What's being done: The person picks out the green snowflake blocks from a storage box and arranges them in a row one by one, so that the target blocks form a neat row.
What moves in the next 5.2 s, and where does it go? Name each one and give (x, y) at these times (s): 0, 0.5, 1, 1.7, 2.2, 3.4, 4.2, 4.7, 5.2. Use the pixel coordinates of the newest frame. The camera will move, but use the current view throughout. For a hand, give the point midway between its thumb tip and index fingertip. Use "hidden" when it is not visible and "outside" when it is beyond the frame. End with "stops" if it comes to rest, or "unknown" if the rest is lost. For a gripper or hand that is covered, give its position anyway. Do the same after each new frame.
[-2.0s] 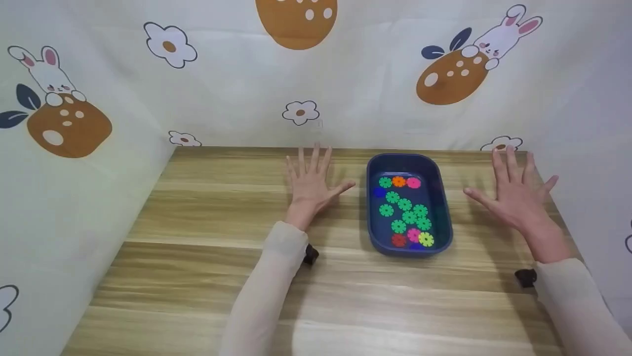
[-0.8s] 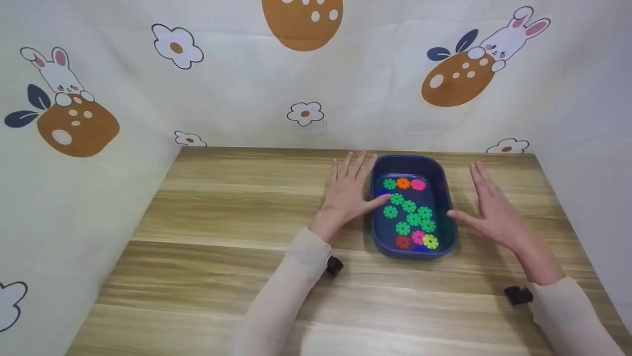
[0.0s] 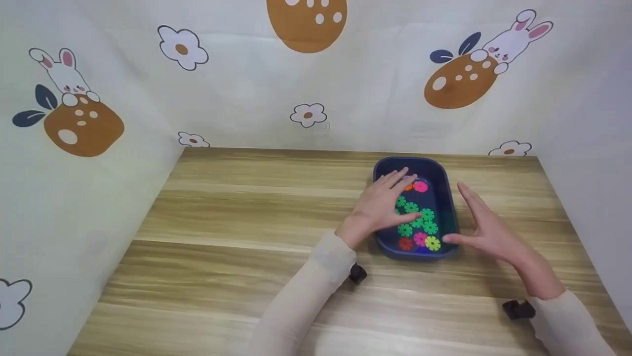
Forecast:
green snowflake block: (431, 228) (431, 228) (431, 228) (431, 237) (431, 240) (433, 215) (413, 192) (394, 181) (370, 176)
left hand: (415, 198) (426, 209) (425, 226) (426, 239) (427, 237) (426, 213) (406, 189) (386, 180) (362, 175)
right hand: (447, 212) (441, 223) stops

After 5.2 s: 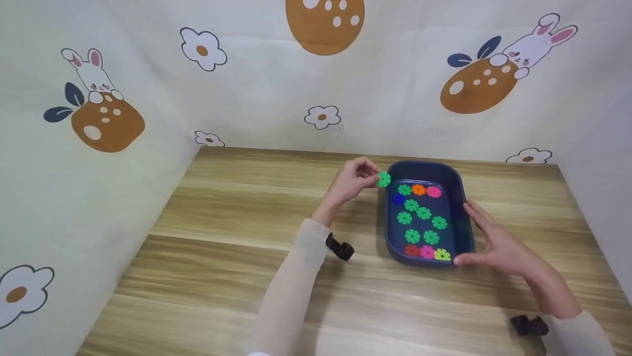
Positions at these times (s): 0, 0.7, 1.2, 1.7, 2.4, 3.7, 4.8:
green snowflake block: (383, 179) (359, 185) (354, 195) stops
left hand: (375, 179) (350, 186) (345, 194) (345, 194) (349, 186) (391, 184) (437, 211)

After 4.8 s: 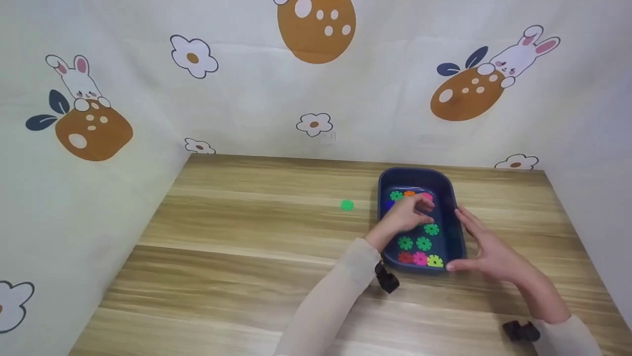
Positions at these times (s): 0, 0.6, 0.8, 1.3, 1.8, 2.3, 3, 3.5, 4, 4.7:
green snowflake block: (432, 228) (437, 241) (438, 247) (438, 255) (439, 255) (442, 249) (439, 226) (425, 213) (406, 201) (368, 188)
left hand: (429, 217) (430, 238) (432, 247) (431, 256) (433, 255) (438, 247) (433, 225) (418, 211) (399, 199) (361, 187)

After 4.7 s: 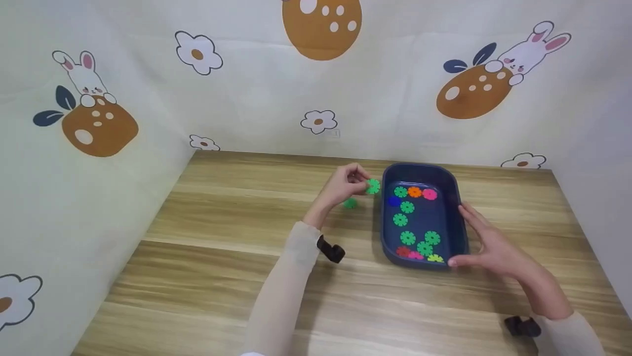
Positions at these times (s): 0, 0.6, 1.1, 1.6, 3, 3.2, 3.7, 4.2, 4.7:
green snowflake block: (372, 186) (347, 187) (338, 195) (339, 199) stops
left hand: (365, 185) (339, 187) (330, 194) (332, 198) (347, 185) (353, 184) (376, 185) (399, 194) (429, 209)

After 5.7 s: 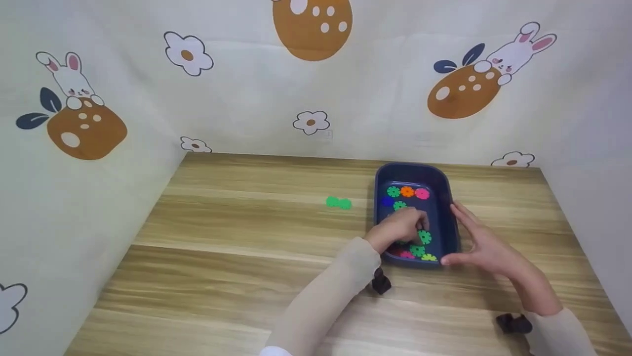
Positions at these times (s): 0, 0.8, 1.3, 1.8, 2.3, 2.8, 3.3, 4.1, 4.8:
green snowflake block: (425, 237) (431, 230) (432, 221) (415, 204) (382, 185) (346, 180) (325, 186) (320, 197) (322, 200)
left hand: (418, 241) (425, 230) (425, 219) (408, 203) (374, 186) (339, 181) (318, 186) (312, 196) (315, 197)

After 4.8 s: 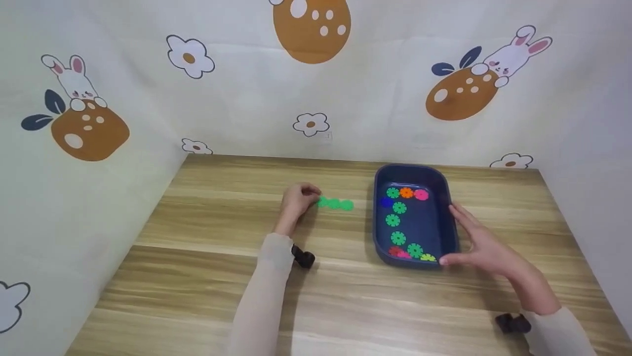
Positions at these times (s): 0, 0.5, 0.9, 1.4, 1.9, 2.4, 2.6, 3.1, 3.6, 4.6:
green snowflake block: (415, 250) (415, 250) (415, 250) (415, 250) (415, 250) (420, 251) (421, 249) (421, 246) (421, 243) (416, 204)
left hand: (315, 198) (327, 188) (348, 188) (380, 199) (424, 225) (417, 252) (419, 253) (420, 253) (421, 248) (412, 204)

